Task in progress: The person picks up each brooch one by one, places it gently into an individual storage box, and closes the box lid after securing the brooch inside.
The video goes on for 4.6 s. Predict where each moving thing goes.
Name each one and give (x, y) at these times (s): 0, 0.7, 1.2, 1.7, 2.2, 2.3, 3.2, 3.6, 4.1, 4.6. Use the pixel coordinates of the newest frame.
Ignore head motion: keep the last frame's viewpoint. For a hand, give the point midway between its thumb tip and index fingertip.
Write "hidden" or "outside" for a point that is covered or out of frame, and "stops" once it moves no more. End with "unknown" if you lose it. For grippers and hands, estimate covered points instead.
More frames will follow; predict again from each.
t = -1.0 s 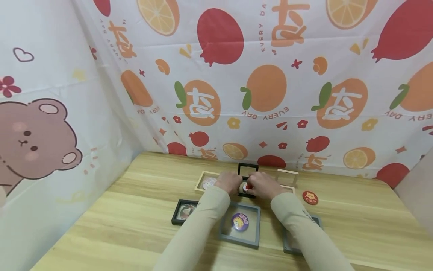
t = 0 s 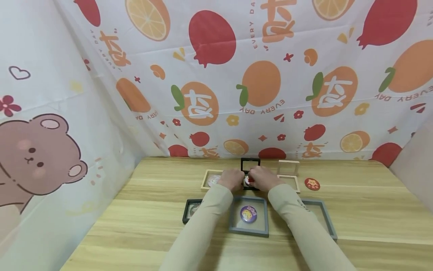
left hand: (228, 186) (229, 187) (231, 169) (234, 158) (233, 157) (234, 157) (234, 164) (234, 164) (236, 168) (236, 170)
right hand: (240, 184) (238, 183) (248, 168) (247, 160) (243, 158) (243, 160) (244, 167) (244, 169) (243, 172) (243, 172)

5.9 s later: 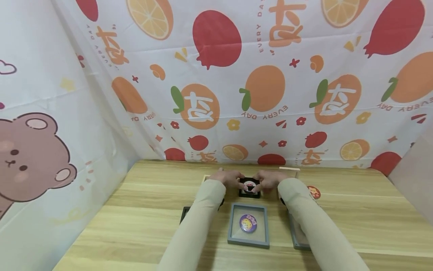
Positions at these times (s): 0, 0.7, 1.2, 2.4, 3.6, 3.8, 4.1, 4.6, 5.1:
left hand: (234, 183) (235, 188) (235, 188) (235, 191) stops

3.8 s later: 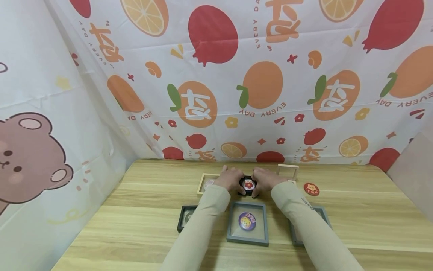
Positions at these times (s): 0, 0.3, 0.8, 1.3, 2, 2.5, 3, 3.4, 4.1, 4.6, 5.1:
left hand: (233, 190) (233, 190) (233, 190) (233, 190) (232, 190) (239, 183) (246, 187) (251, 188) (262, 191) (267, 195) (270, 199)
right hand: (243, 192) (243, 192) (242, 192) (243, 192) (242, 193) (240, 184) (244, 185) (252, 185) (263, 187) (274, 185) (281, 186)

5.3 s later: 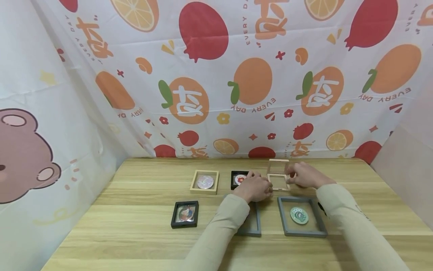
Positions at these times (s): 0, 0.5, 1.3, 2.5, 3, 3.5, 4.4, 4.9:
round red brooch with gold pattern: (301, 181) (301, 181) (300, 181) (298, 179) (295, 176) (293, 178) (288, 180) (285, 181)
right hand: (275, 180) (283, 180) (289, 183) (286, 181) (283, 178) (281, 180) (276, 184) (274, 185)

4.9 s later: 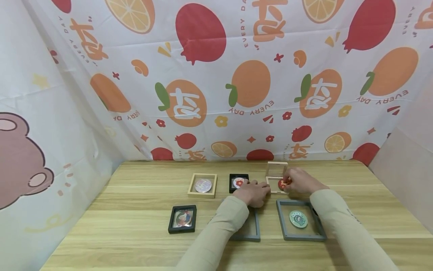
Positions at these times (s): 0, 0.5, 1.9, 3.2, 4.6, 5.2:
left hand: (255, 199) (254, 198) (256, 198) (258, 172) (261, 178) (260, 179)
right hand: (273, 188) (270, 189) (265, 188) (277, 169) (274, 175) (272, 179)

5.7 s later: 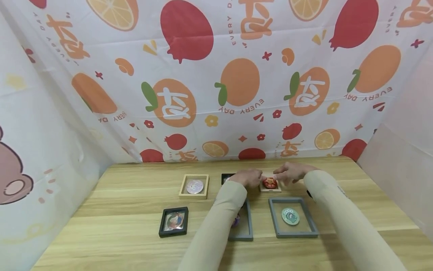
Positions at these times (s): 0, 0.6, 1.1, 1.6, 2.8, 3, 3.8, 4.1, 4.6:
left hand: (253, 177) (253, 178) (254, 179) (253, 182) (252, 188) stops
right hand: (263, 178) (263, 177) (263, 178) (263, 179) (262, 186) stops

